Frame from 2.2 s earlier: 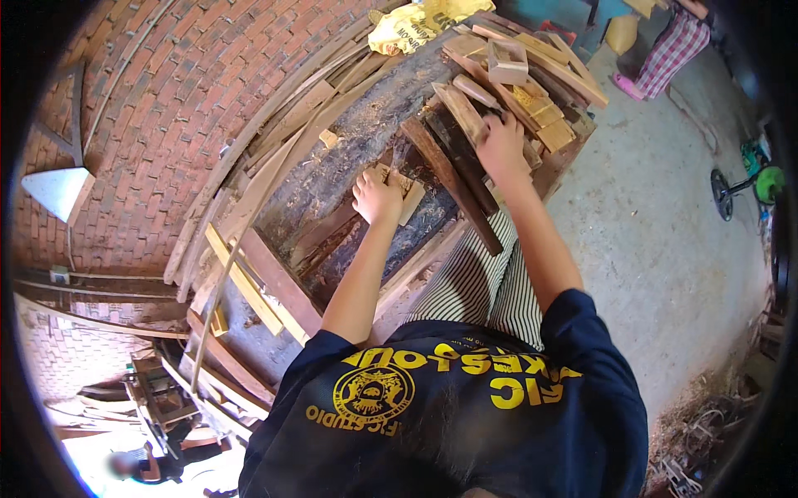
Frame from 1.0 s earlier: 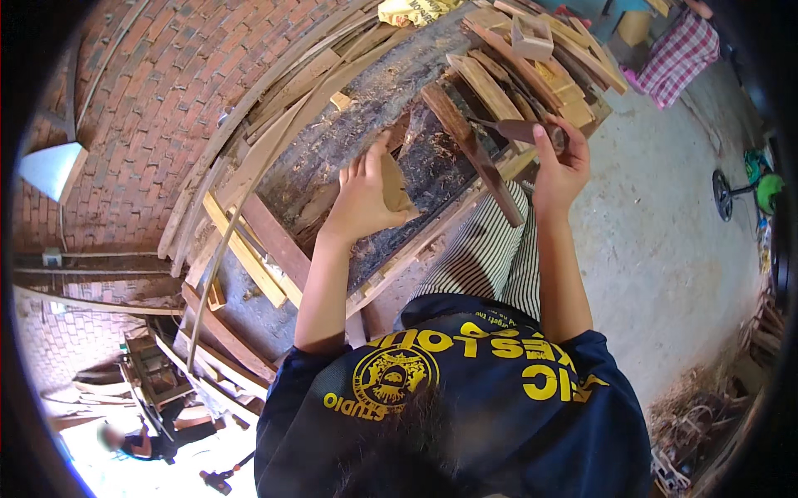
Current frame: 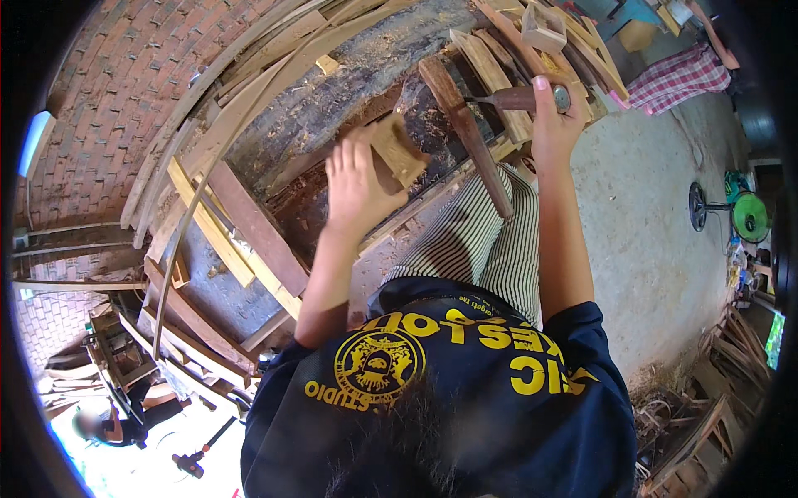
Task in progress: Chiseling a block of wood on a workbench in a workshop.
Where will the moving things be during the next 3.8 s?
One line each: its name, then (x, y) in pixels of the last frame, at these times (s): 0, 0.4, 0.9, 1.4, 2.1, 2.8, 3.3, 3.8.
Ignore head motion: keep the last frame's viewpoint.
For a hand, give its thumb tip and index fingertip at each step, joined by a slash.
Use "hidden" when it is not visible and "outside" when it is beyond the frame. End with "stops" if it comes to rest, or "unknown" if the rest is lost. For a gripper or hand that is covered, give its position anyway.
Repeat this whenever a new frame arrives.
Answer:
hollowed square wooden block: (397, 149) (378, 181) (376, 194) (410, 163) (423, 143) (405, 163) (409, 169) (409, 173)
chisel with dark wooden handle: (509, 98) (513, 103) (518, 104) (550, 120) (465, 127) (476, 136) stops
left hand: (401, 186)/(371, 126) (374, 208)/(390, 141) (366, 218)/(381, 151) (422, 197)/(374, 149) (452, 179)/(380, 147) (422, 199)/(371, 142) (424, 200)/(376, 150) (423, 204)/(376, 153)
right hand: (535, 80)/(543, 77) (554, 85)/(544, 86) (554, 90)/(545, 91) (638, 86)/(622, 95) (522, 46)/(520, 51) (538, 70)/(533, 69) (515, 74)/(517, 83) (532, 71)/(535, 80)

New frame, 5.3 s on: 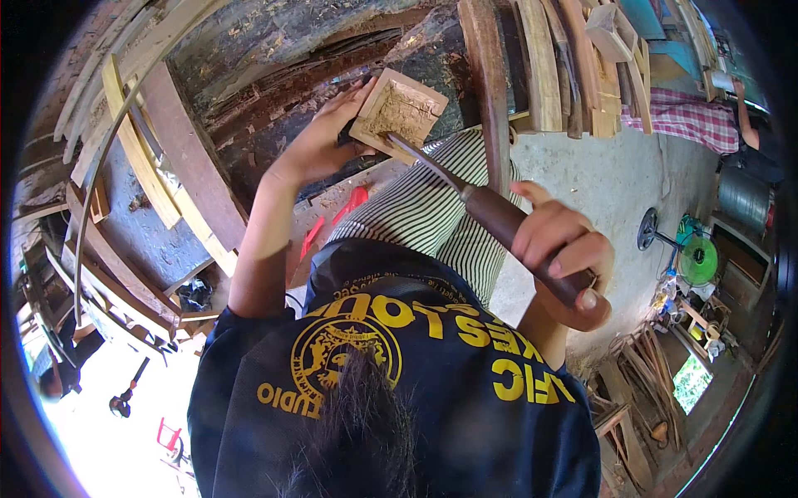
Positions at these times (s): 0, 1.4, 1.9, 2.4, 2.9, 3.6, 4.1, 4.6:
hollowed square wooden block: (399, 116) (411, 111) (410, 98) (414, 101) (409, 95) (409, 96) (407, 81) (402, 82)
chisel with dark wooden handle: (480, 203) (466, 221) (447, 197) (452, 193) (428, 195) (459, 204) (445, 168) (464, 205)
left hand: (368, 162)/(374, 82) (387, 154)/(360, 86) (396, 144)/(353, 79) (392, 143)/(356, 78) (391, 139)/(349, 76) (392, 134)/(360, 73) (390, 125)/(355, 60) (388, 123)/(351, 62)
right hand: (581, 316)/(565, 275) (488, 274)/(487, 233) (464, 241)/(469, 200) (468, 239)/(470, 201) (451, 232)/(446, 204) (474, 256)/(481, 213) (459, 215)/(462, 177) (483, 254)/(484, 214)

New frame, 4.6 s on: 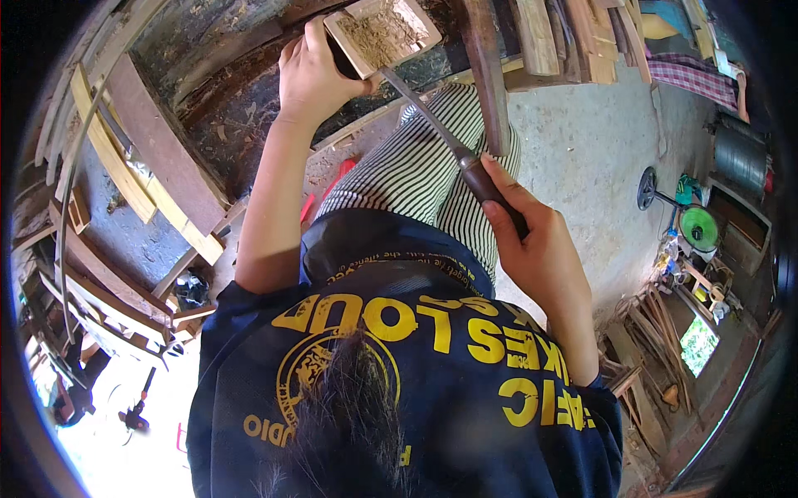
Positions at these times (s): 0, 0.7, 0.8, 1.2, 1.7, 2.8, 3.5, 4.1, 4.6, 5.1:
hollowed square wooden block: (380, 36) (376, 31) (373, 31) (359, 24) (361, 20) (353, 22) (360, 28) (380, 30) (391, 34) (379, 20)
chisel with dark wooden handle: (461, 154) (453, 147) (450, 146) (435, 123) (416, 117) (399, 107) (408, 132) (438, 155) (442, 135) (427, 118)
left hand: (369, 81)/(323, 21) (370, 75)/(319, 33) (367, 77)/(317, 34) (355, 71)/(308, 25) (354, 64)/(311, 18) (347, 65)/(304, 23) (351, 65)/(313, 12) (368, 72)/(331, 16) (375, 79)/(337, 17) (368, 63)/(327, 10)
right hand: (489, 209)/(486, 163) (478, 197)/(478, 151) (478, 202)/(478, 156) (456, 174)/(455, 140) (424, 164)/(431, 124) (406, 154)/(415, 118) (411, 184)/(425, 143) (451, 209)/(459, 170) (470, 181)/(468, 146) (452, 157)/(451, 122)

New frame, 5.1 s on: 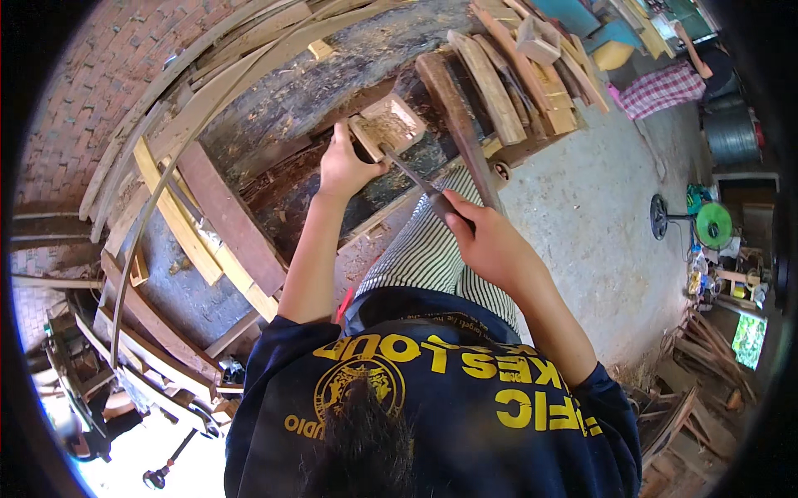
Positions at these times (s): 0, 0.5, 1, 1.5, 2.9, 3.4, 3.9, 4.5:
hollowed square wooden block: (387, 128) (381, 132) (380, 134) (381, 130) (384, 131) (364, 112) (359, 134) (388, 152)
chisel with dark wooden handle: (430, 193) (438, 208) (418, 196) (443, 205) (621, 365) (597, 337) (589, 314) (557, 237)
left hand: (384, 163)/(348, 123) (381, 167)/(344, 124) (376, 166)/(344, 123) (382, 162)/(344, 124) (391, 162)/(371, 133) (355, 149)/(342, 108) (335, 160)/(348, 130) (395, 189)/(344, 141)
right hand: (452, 217)/(448, 194) (459, 241)/(457, 216) (429, 222)/(430, 195) (461, 243)/(460, 218) (634, 359)/(632, 362) (602, 331)/(597, 334) (589, 311)/(585, 315) (538, 273)/(564, 246)

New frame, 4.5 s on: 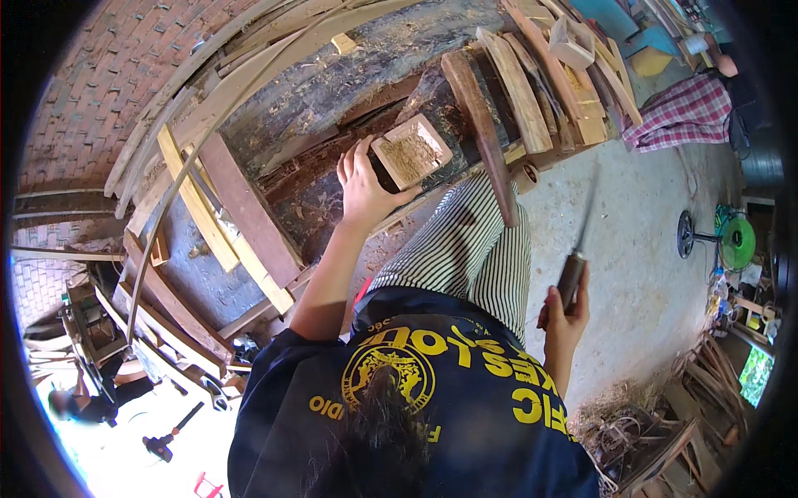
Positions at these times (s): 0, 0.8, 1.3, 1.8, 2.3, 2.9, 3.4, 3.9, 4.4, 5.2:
hollowed square wooden block: (410, 152) (417, 158) (412, 155) (408, 145) (414, 152) (408, 152) (413, 158) (413, 169) (408, 172) (386, 145)
chisel with dark wooden handle: (576, 255) (477, 241) (469, 231) (464, 216) (465, 221) (451, 200) (480, 182) (492, 136) (477, 134) (570, 241)
left hand: (415, 190)/(366, 139) (413, 191)/(378, 145) (405, 190)/(372, 140) (403, 183)/(369, 135) (405, 186)/(374, 135) (397, 187)/(374, 133) (398, 190)/(379, 134) (394, 200)/(386, 138) (391, 204)/(384, 139) (382, 181)/(361, 135)
right hand: (551, 291)/(582, 265) (494, 286)/(496, 248) (491, 270)/(490, 235) (482, 249)/(482, 219) (486, 254)/(484, 222) (472, 235)/(470, 202) (509, 211)/(502, 180) (531, 148)/(504, 125) (518, 140)/(490, 120) (563, 272)/(573, 251)

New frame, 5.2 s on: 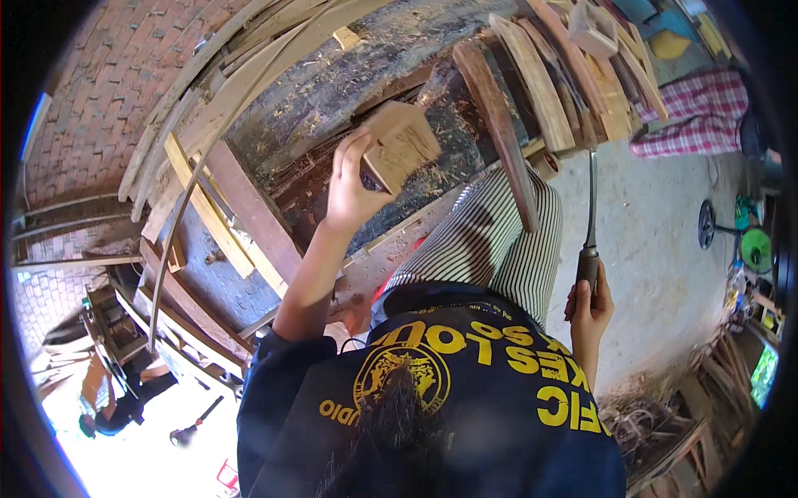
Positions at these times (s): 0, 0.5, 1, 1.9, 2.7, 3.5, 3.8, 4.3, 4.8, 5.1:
hollowed square wooden block: (399, 146) (351, 155) (401, 168) (397, 330) (416, 179) (414, 221) (411, 234) (412, 237) (413, 232) (408, 227)
chisel with dark wooden handle: (590, 247) (558, 263) (563, 273) (566, 331) (560, 319) (471, 173) (454, 139) (458, 144) (462, 114) (461, 111)
left hand: (396, 184)/(371, 139) (347, 194)/(360, 180) (408, 207)/(363, 157) outside (422, 211)/(390, 158) (411, 245)/(390, 192) (414, 267)/(391, 200) (405, 264)/(392, 204) (406, 262)/(392, 200) (404, 258)/(385, 195)
right hand: (581, 280)/(592, 257) (553, 299)/(565, 277) (556, 305)/(561, 288) (577, 314)/(576, 322) (568, 305)/(567, 309) (475, 218)/(495, 193) (467, 191)/(477, 158) (471, 198)/(480, 165) (466, 163)/(478, 140) (462, 180)/(483, 144)

